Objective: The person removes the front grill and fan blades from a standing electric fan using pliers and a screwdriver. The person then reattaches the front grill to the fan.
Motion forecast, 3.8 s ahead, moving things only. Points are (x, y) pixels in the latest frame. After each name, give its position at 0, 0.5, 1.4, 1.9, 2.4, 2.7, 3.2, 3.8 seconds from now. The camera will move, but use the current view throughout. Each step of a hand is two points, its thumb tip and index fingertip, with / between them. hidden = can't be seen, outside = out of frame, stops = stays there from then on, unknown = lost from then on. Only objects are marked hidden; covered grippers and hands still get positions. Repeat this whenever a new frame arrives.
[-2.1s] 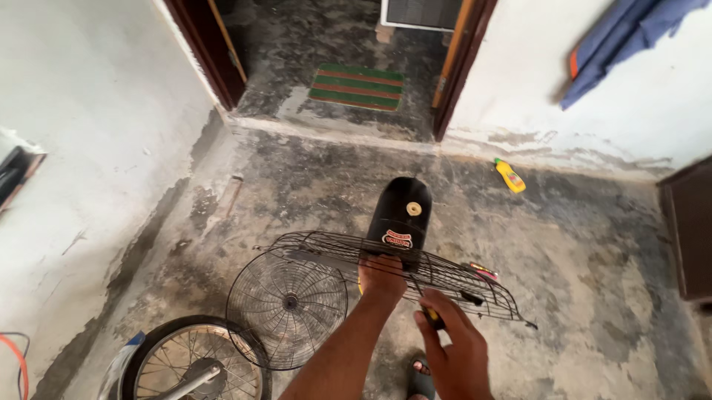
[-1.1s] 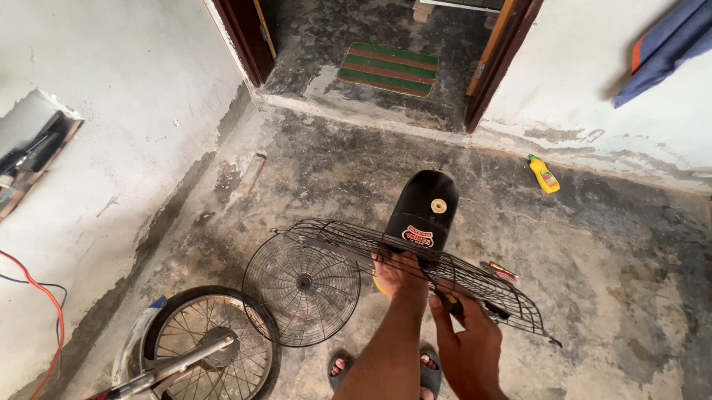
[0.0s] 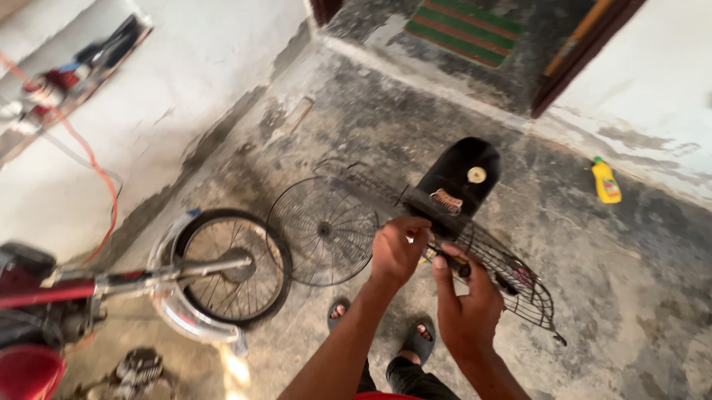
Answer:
yellow and black screwdriver: (451, 260) (414, 278) (360, 314) (375, 302) (388, 289) (388, 285) (397, 279) (401, 289)
small metal screw: hidden (393, 270) (336, 310) hidden hidden hidden (378, 301) (378, 301)
left hand: (426, 230)/(426, 222) (391, 272)/(396, 262) (332, 310)/(339, 304) (351, 309)/(355, 304) (371, 303)/(374, 301) stops
right hand: (439, 260)/(449, 246) (394, 280)/(399, 264) (340, 312)/(346, 309) (360, 305)/(364, 305) (379, 293)/(385, 294) (381, 290)/(388, 292) (392, 286)/(393, 283) (395, 279)/(397, 282)

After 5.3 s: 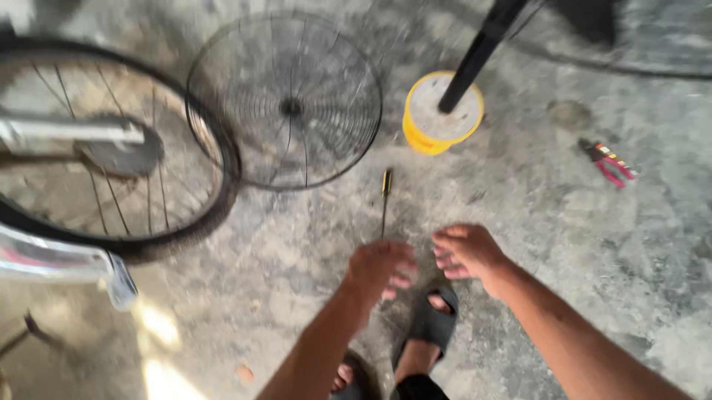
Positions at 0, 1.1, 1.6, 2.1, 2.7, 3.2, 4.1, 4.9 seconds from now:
red-handled pliers: (605, 162) (605, 162) (605, 162) (605, 162) (602, 159) (590, 159) (592, 161) outside
left hand: (404, 254)/(412, 252) outside outside (644, 133)/(635, 139) (591, 171)/(593, 174) (587, 167)/(585, 171) (604, 155)/(590, 159) outside
right hand: (434, 235)/(434, 238) outside outside (671, 156)/(664, 152) (600, 159)/(599, 142) (603, 163)/(604, 152) (600, 139)/(591, 142) outside

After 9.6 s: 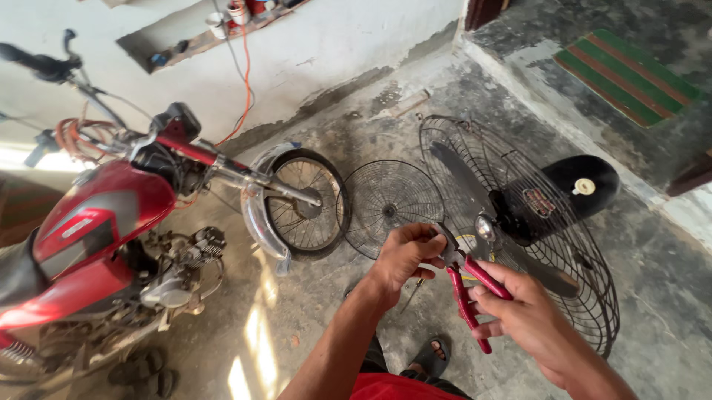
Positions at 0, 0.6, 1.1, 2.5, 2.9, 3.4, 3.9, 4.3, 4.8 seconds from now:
red-handled pliers: (462, 270) (479, 233) (501, 228) (521, 230) (513, 227) (503, 230) (505, 229) (499, 227) (494, 216)
left hand: (443, 238)/(445, 240) (453, 198)/(458, 196) (460, 171)/(459, 171) (473, 153)/(464, 161) (477, 161)/(469, 163) (478, 172)/(466, 163) (477, 179)/(467, 164) (473, 185)/(466, 166) (475, 193)/(467, 174)
right hand: (476, 288)/(468, 272) (474, 247)/(483, 231) (502, 245)/(513, 238) (528, 244)/(528, 248) (518, 234)/(521, 238) (510, 237)/(512, 239) (511, 239)/(512, 243) (504, 237)/(503, 237) (501, 232)/(500, 226)

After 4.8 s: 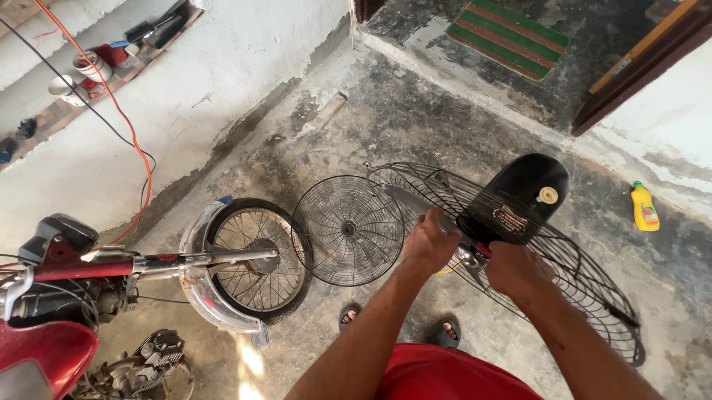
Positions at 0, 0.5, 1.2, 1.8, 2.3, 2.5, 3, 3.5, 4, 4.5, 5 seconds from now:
left hand: (457, 233)/(437, 209) (459, 231)/(448, 206) (459, 240)/(458, 223) (469, 261)/(480, 240) (466, 259)/(481, 234) (463, 260)/(475, 234) (462, 259)/(467, 235) (445, 213)/(422, 212) (420, 190)/(380, 185) (409, 183)/(367, 177) (410, 187)/(386, 181)
right hand: (496, 267)/(488, 256) (502, 262)/(497, 260) (491, 254)/(490, 254) (504, 263)/(504, 265) (505, 264)/(507, 268) (506, 265)/(505, 266) (497, 272)/(499, 267) (498, 258)/(499, 258) (498, 258)/(499, 270) stops

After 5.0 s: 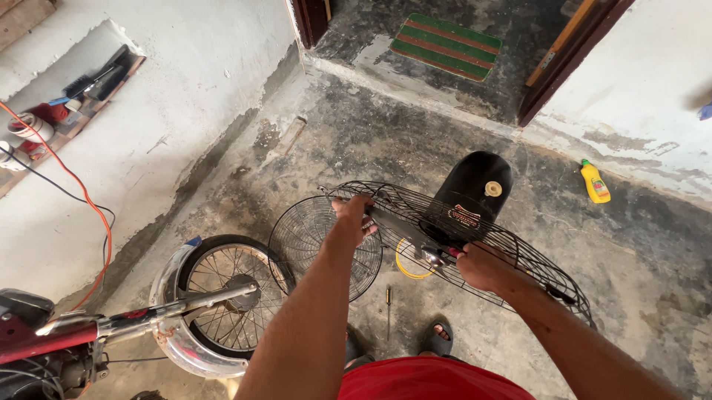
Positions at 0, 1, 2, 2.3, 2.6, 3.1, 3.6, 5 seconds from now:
left hand: (371, 202)/(348, 200) (380, 205)/(363, 212) (389, 212)/(384, 218) (400, 218)/(382, 218) (403, 217)/(382, 219) (392, 211)/(392, 218) (426, 227)/(401, 223) (396, 210)/(402, 224)

